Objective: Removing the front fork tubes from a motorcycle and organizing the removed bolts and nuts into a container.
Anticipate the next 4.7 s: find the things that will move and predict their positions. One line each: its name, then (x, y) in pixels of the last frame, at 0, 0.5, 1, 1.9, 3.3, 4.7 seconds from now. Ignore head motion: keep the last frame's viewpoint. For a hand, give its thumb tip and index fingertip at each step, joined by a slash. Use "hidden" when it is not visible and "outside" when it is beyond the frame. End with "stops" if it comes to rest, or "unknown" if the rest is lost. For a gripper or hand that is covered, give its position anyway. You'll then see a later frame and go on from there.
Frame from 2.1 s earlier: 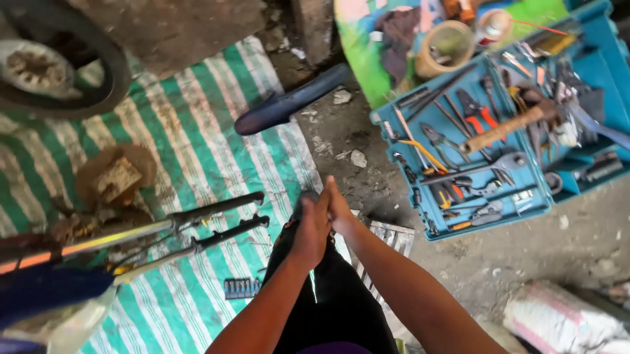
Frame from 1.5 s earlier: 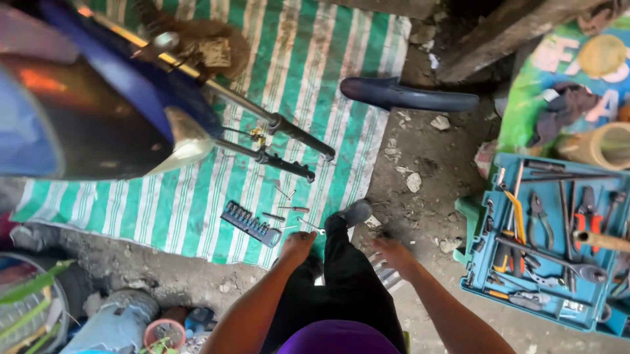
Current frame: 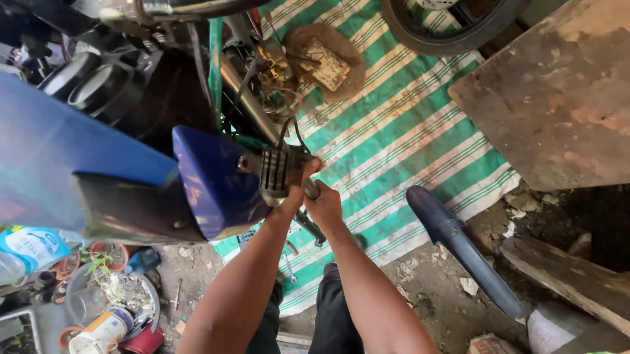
chrome and black fork tube: (307, 183) (308, 179) (305, 182) (328, 182) (327, 199) (329, 185)
left hand: (318, 157)/(317, 163) (327, 178)/(324, 171) (311, 164)/(320, 168) (303, 175)/(325, 165) (336, 190)/(334, 192) (349, 169)/(337, 183)
right hand: (307, 193)/(310, 193) (313, 206)/(319, 207) (317, 208)/(324, 213) (329, 192)/(333, 199) (326, 211)/(337, 220) (329, 199)/(336, 205)

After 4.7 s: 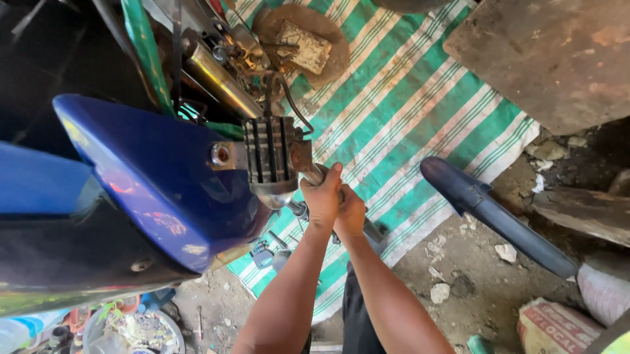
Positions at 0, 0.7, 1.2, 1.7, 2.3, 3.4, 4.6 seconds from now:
chrome and black fork tube: (325, 185) (328, 191) (329, 193) (329, 199) (330, 195) (335, 203) (383, 228)
left hand: (339, 165)/(330, 182) (341, 169)/(331, 187) (343, 187)/(332, 194) (340, 179)/(334, 195) (342, 169)/(328, 182) (351, 192)/(337, 202) (415, 232)/(407, 235)
right hand: (328, 200)/(337, 205) (338, 205)/(342, 207) (337, 211)/(346, 217) (344, 208)/(344, 212) (344, 210)/(347, 215) (345, 231)/(351, 226) (393, 236)/(394, 232)

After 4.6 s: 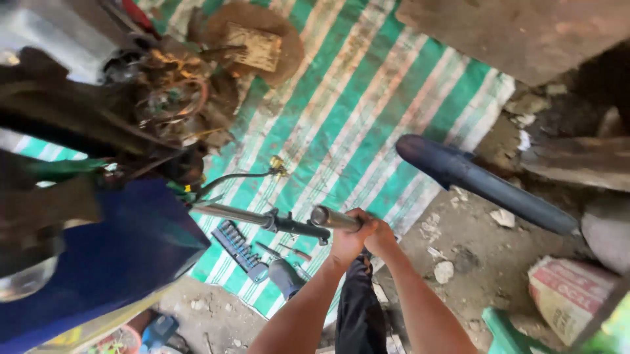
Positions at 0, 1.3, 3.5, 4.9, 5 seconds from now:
chrome and black fork tube: (349, 224) outside (216, 213) outside outside
chrome and black fork tube: (258, 218) (258, 218) (258, 218) (237, 216) (233, 218)
left hand: (378, 223)/(371, 227) outside outside outside/(156, 353) outside
right hand: (364, 227)/(364, 224) outside (279, 195)/(277, 197) (266, 330)/(265, 315) (262, 334)/(262, 321)

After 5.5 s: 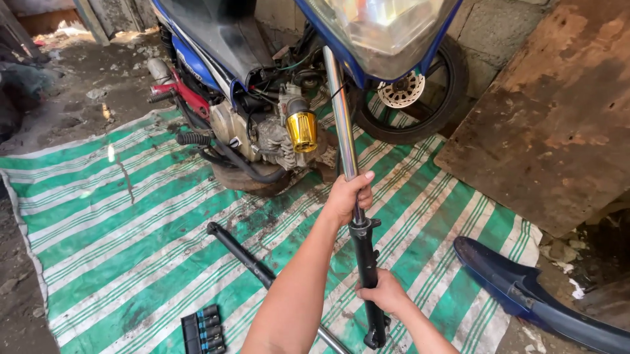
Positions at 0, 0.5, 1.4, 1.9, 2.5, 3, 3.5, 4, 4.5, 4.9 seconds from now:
chrome and black fork tube: (356, 205) (360, 216) (367, 246) (356, 264) (293, 218) (276, 276) (266, 273) (273, 270) stops
left hand: (370, 174)/(363, 181) (374, 194)/(364, 199) (381, 234)/(371, 238) (367, 251)/(358, 260) (310, 225)/(303, 228) (292, 281)/(288, 278) (277, 279)/(276, 278) (279, 282)/(277, 281) (278, 284)/(277, 281) (275, 291)/(274, 289)
right hand: (363, 293)/(362, 288) (363, 301)/(364, 297) (377, 331)/(376, 320) (383, 338)/(386, 317) outside/(349, 342) outside outside outside outside outside

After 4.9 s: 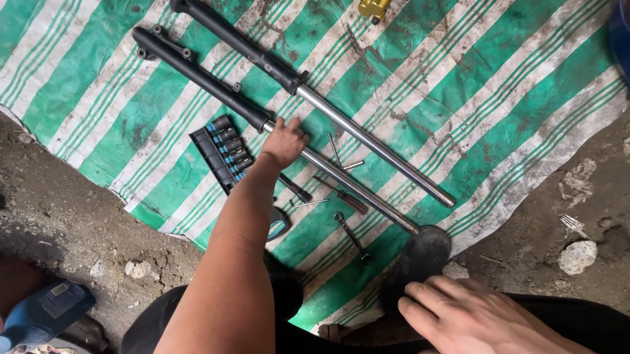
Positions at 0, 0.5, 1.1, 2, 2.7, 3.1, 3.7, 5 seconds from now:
chrome and black fork tube: (283, 137) (266, 145) stops
black and blue socket set holder: (229, 165) (229, 165) (229, 165) (229, 165) (204, 156) (190, 168) stops
small silver T-handle socket wrench: (345, 162) (347, 168) (341, 149) (266, 175) (266, 175) (276, 158) (234, 181) (212, 196)
dark socket extension bar: (294, 188) (294, 188) (294, 188) (294, 188) (294, 188) (287, 198) (255, 178) (223, 179)
left hand: (298, 144)/(297, 141) (339, 165)/(339, 153) (346, 169)/(345, 154) (278, 216)/(278, 206) (242, 219)/(248, 199) (275, 178)/(278, 166) (249, 189)/(246, 185) (337, 222)/(348, 209)
right hand: (426, 340)/(403, 305) outside/(404, 318) outside/(396, 338) outside outside outside/(370, 344) outside/(368, 352) outside/(368, 347)

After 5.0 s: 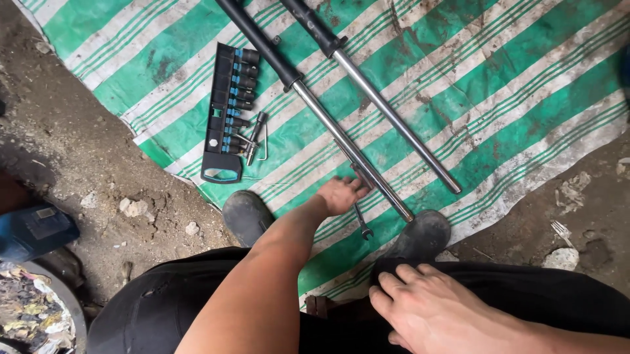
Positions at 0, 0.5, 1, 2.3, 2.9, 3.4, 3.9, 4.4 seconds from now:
red-handled screwdriver: (360, 175) (355, 172) (348, 170) (273, 138) stops
silver combination wrench: (361, 219) (361, 219) (361, 219) (354, 209) (276, 163) stops
left hand: (353, 195)/(366, 184) (356, 186)/(362, 180) (356, 188)/(364, 182) (342, 191)/(340, 188) (317, 172)/(313, 176) (356, 39)/(392, 62) outside (320, 68)/(314, 47)
right hand: (401, 335)/(379, 291) (402, 338)/(380, 294) (400, 333)/(381, 292) (402, 336)/(383, 294) (393, 334)/(381, 298) (420, 103)/(430, 59) outside/(460, 24) (458, 193)/(463, 143)

